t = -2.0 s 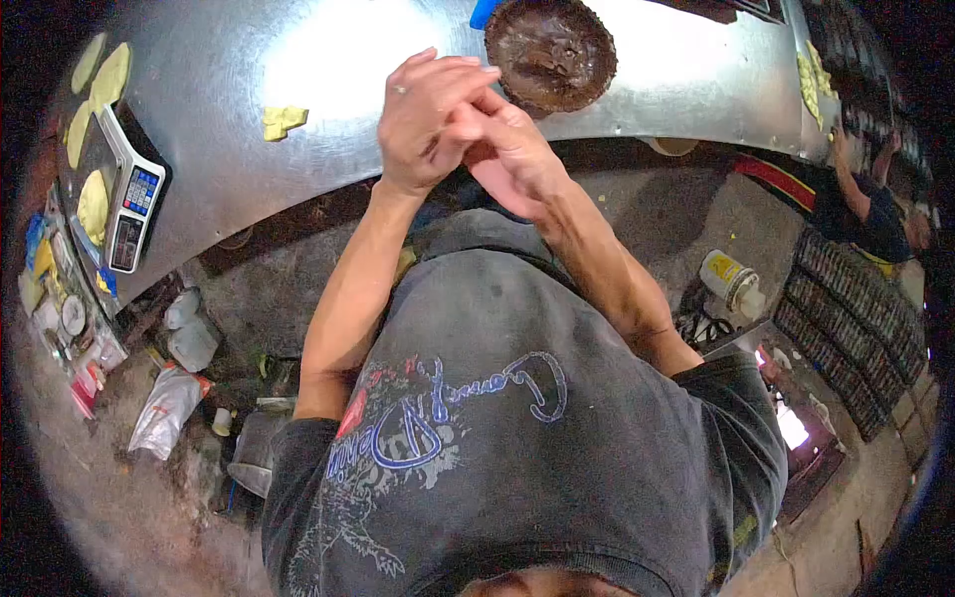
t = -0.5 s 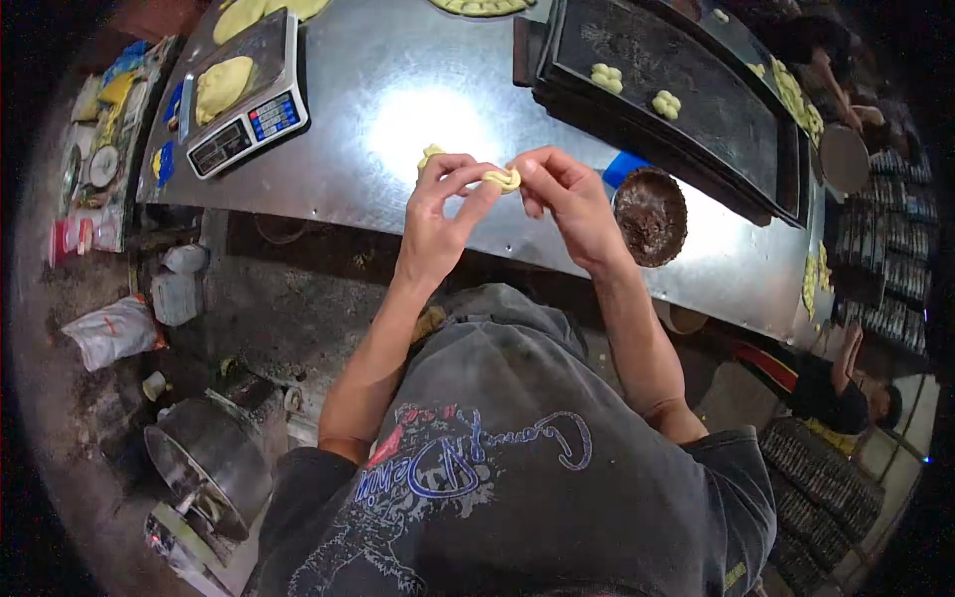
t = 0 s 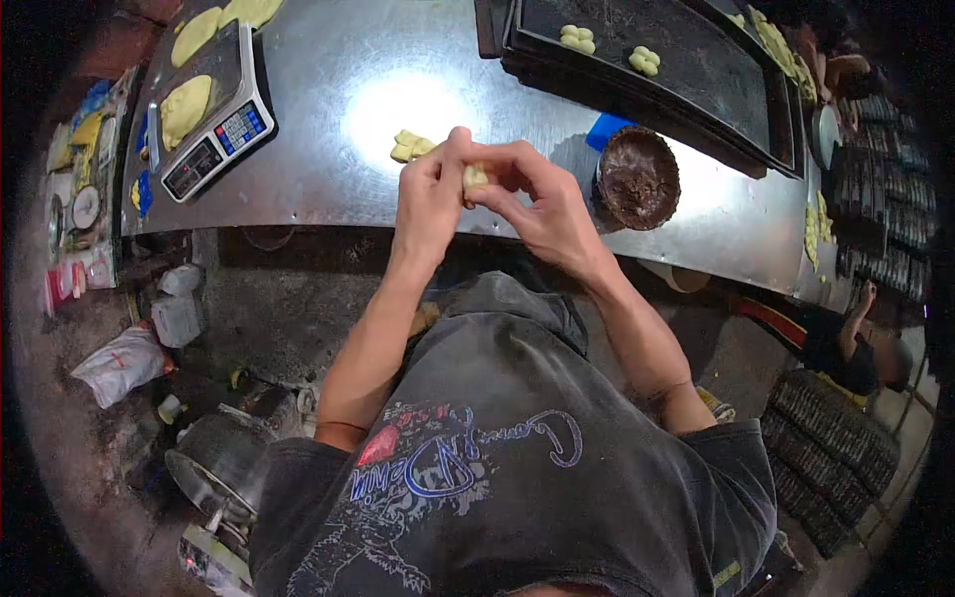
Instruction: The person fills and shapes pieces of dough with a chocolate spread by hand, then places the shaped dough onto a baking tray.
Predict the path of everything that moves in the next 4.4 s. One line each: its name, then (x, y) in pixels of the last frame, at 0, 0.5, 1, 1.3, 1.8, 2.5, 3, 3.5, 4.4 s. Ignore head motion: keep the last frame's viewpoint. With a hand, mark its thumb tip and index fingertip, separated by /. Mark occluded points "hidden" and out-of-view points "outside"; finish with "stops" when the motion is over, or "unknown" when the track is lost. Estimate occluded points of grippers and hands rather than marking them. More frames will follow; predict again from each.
small yellow dough piece: (475, 179) (518, 186) (497, 184) (481, 177) (489, 156) stops
small yellow dough piece: (422, 148) (422, 148) (422, 148) (422, 148) (417, 147) (541, 163) (639, 208) (627, 183) (499, 136)
left hand: (465, 135)/(485, 165) (509, 175)/(524, 158) (445, 160)/(518, 163) (427, 157)/(473, 161) (403, 177)/(397, 154) (528, 110)/(546, 85) (642, 234)/(621, 170) (601, 183)/(594, 189) (485, 152)/(487, 134)
right hand: (473, 190)/(479, 172) (519, 178)/(525, 182) (491, 159)/(495, 166) (472, 192)/(470, 169) (417, 157)/(415, 128) (548, 164)/(558, 147) (655, 200)/(648, 195) (648, 165)/(629, 169) (510, 126)/(495, 114)

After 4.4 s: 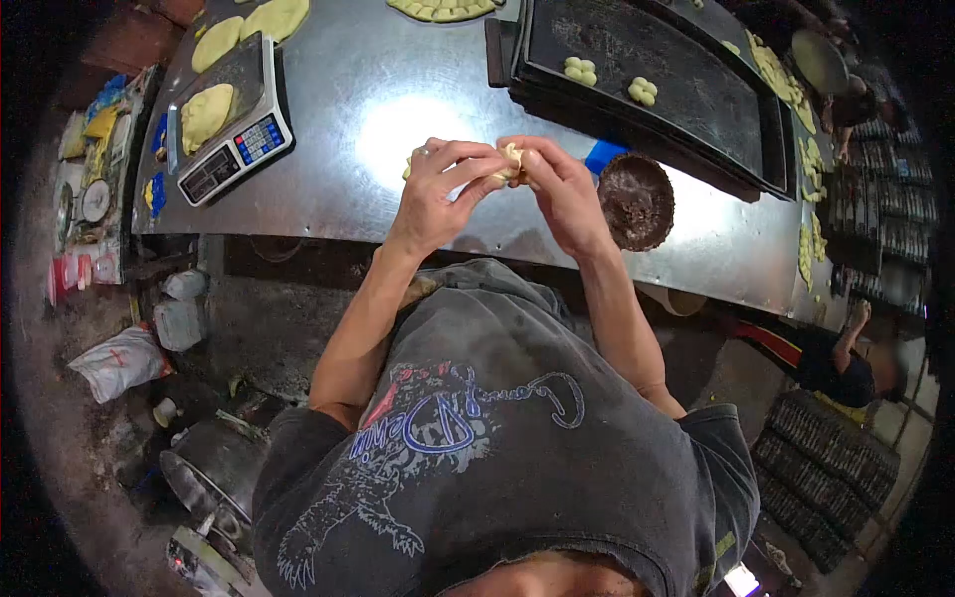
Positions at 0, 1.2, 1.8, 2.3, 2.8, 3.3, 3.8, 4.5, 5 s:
small yellow dough piece: (507, 164) (583, 214) (494, 243) (492, 193) (493, 197) (494, 201) stops
small yellow dough piece: (413, 175) (413, 175) (413, 175) (413, 175) (418, 173) (505, 196) (601, 279) (620, 210) (516, 156)
left hand: (495, 178)/(497, 162) (575, 190)/(600, 214) (468, 207)/(489, 223) (354, 212)/(372, 211) (419, 202)/(414, 179) (485, 141)/(511, 125) (632, 308)/(646, 254) (585, 199)/(594, 214) (513, 172)/(507, 151)
right hand: (518, 156)/(504, 144) (595, 221)/(602, 207) (499, 251)/(492, 232) (483, 206)/(484, 181) (416, 171)/(413, 158) (508, 204)/(506, 187) (617, 259)/(605, 253) (636, 184)/(618, 198) (532, 178)/(526, 154)

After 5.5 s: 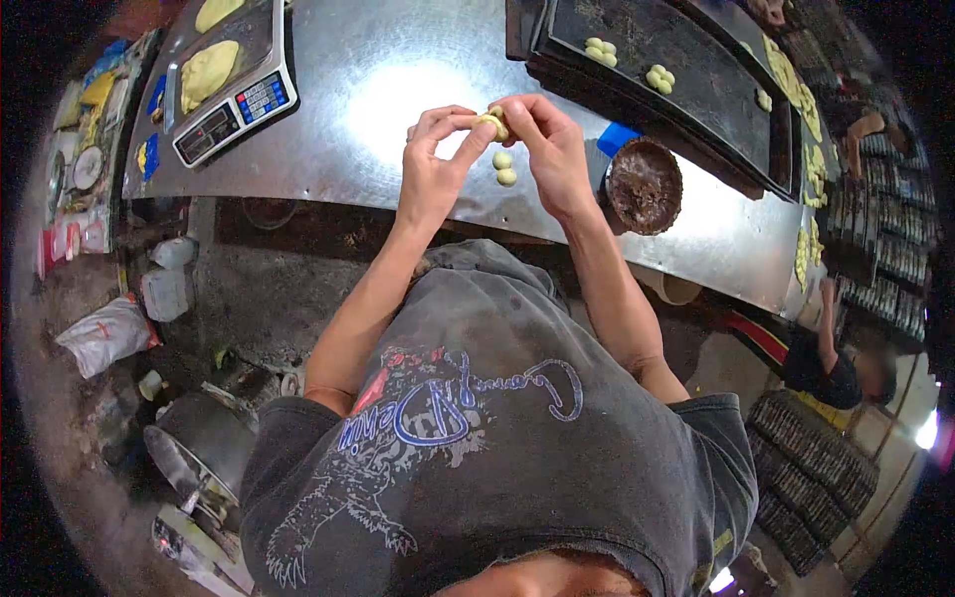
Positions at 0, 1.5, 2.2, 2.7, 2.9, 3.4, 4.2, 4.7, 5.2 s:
small yellow dough piece: (494, 122) (550, 200) (515, 174) stops
small yellow dough piece: (424, 139) (424, 139) (424, 139) (413, 145) (383, 167) (583, 175) (621, 171) (638, 169) (564, 158)
left hand: (485, 130)/(483, 128) (527, 186)/(562, 178) (419, 181)/(420, 171) (336, 171)/(348, 162) (333, 142)/(350, 132) (637, 179)/(641, 136) (583, 177)/(595, 195) (633, 194)/(631, 177) (576, 163)/(580, 151)
right hand: (510, 106)/(492, 111) (547, 182)/(548, 188) (509, 173)/(513, 168) (411, 148)/(407, 140) (386, 163)/(376, 156) (593, 165)/(586, 152) (629, 165)/(620, 173) (678, 179)/(655, 162) (591, 169)/(577, 167)

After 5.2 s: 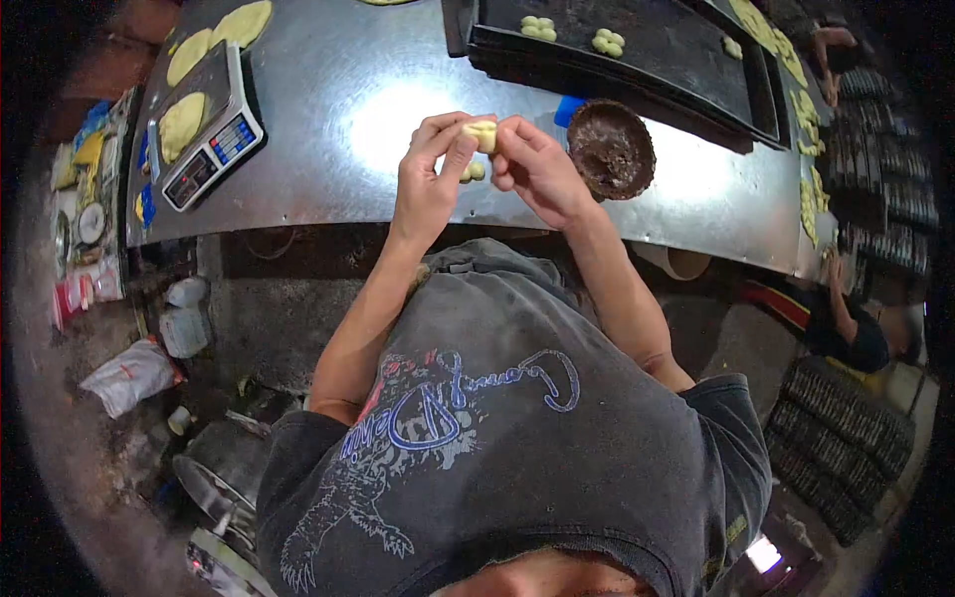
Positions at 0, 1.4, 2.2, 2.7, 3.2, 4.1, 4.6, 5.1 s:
small yellow dough piece: hidden hidden (461, 155) (466, 163) (598, 80) (599, 38) stops
small yellow dough piece: (464, 175) hidden (462, 172) (465, 174) (594, 86) (600, 46) stops
small yellow dough piece: (477, 170) hidden (476, 172) (475, 173) (607, 90) (611, 60) (612, 48) (612, 48)
small yellow dough piece: (479, 136) (457, 143) (474, 155) (477, 162) (612, 81) (614, 51) (614, 39) (614, 39)
left hand: (475, 135)/(485, 123) (441, 132)/(475, 141) (459, 178)/(454, 142) (457, 183)/(431, 135) (405, 239)/(402, 233) (330, 217)/(335, 211) (306, 147)/(314, 144) outside
right hand: (503, 138)/(491, 141) (461, 144)/(470, 133) (472, 172)/(473, 149) (464, 181)/(475, 136) (594, 94)/(598, 67) (591, 35)/(601, 27) (423, 7)/(423, 0) outside

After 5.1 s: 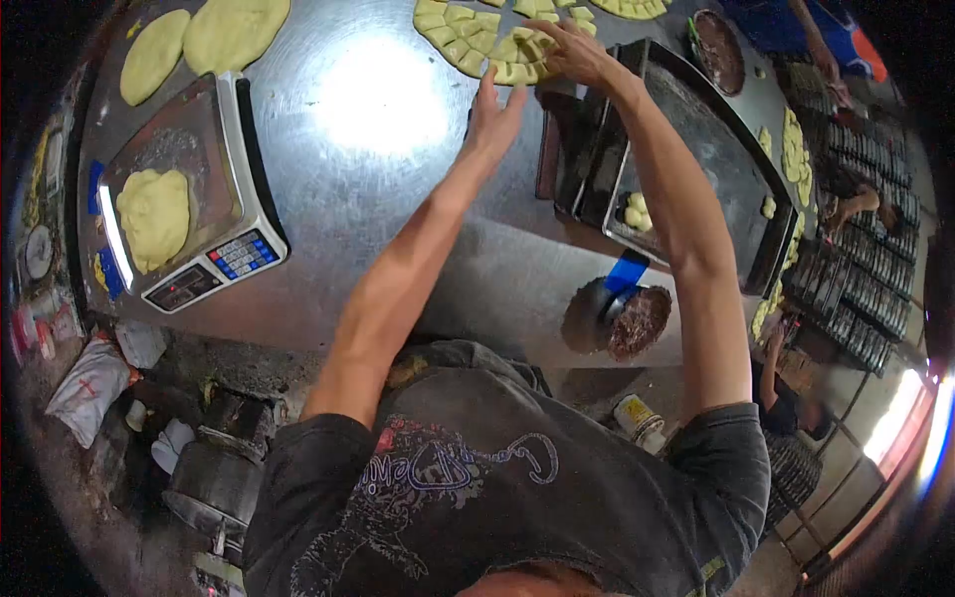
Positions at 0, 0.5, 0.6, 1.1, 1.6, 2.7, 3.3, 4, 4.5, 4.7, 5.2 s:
clump of cut dough pieces: (522, 57) (538, 97) (532, 184) (451, 329) (448, 321) (440, 317) stops
small yellow dough piece: hidden hidden hidden (501, 302) (539, 275) (609, 407) (604, 292) (584, 373) (596, 420) (603, 408) (594, 415)
left hand: (523, 88)/(495, 72) (507, 93)/(510, 85) (483, 210)/(493, 169) (375, 362)/(362, 338) (473, 371)/(468, 342) (649, 437)/(660, 404) (542, 409)/(539, 387) (591, 445)/(595, 428) (602, 476)/(607, 461) (614, 473)/(619, 458) (605, 476)/(594, 466)
right hand: (543, 48)/(523, 21) (534, 92)/(526, 71) (562, 192)/(537, 149) (503, 317)/(501, 305) (557, 298)/(555, 292) (643, 424)/(633, 419) (636, 313)/(622, 300) (614, 460)/(619, 430) (628, 467)/(620, 459) (638, 464)/(631, 453) (606, 478)/(605, 468)

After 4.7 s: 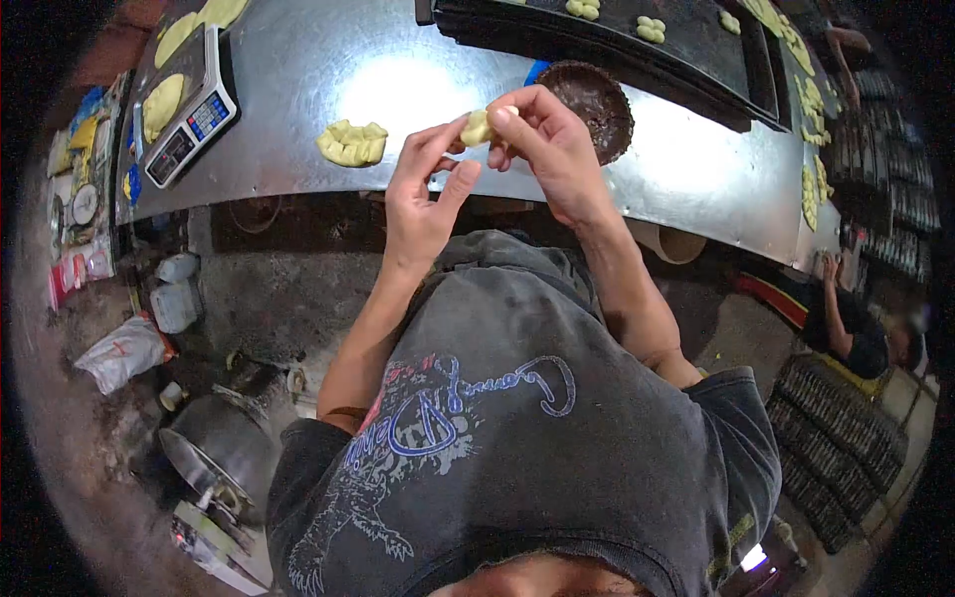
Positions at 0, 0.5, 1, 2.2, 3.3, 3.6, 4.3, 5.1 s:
small yellow dough piece: (482, 127) (468, 136) hidden (431, 126) stops
small yellow dough piece: hidden hidden hidden hidden (380, 144) (439, 120) (556, 143) hidden
left hand: (472, 157)/(473, 128) (428, 135)/(430, 150) (306, 95)/(351, 89) (344, 138)/(366, 125) (369, 110)/(396, 110) (402, 86)/(427, 75) (578, 137)/(578, 88) (512, 120)/(525, 142)
right hand: (497, 109)/(493, 115) (439, 150)/(428, 124) (340, 98)/(369, 96) (409, 148)/(396, 116) (383, 145)/(388, 139) (441, 122)/(442, 111) (547, 153)/(543, 130) (564, 133)/(561, 131)

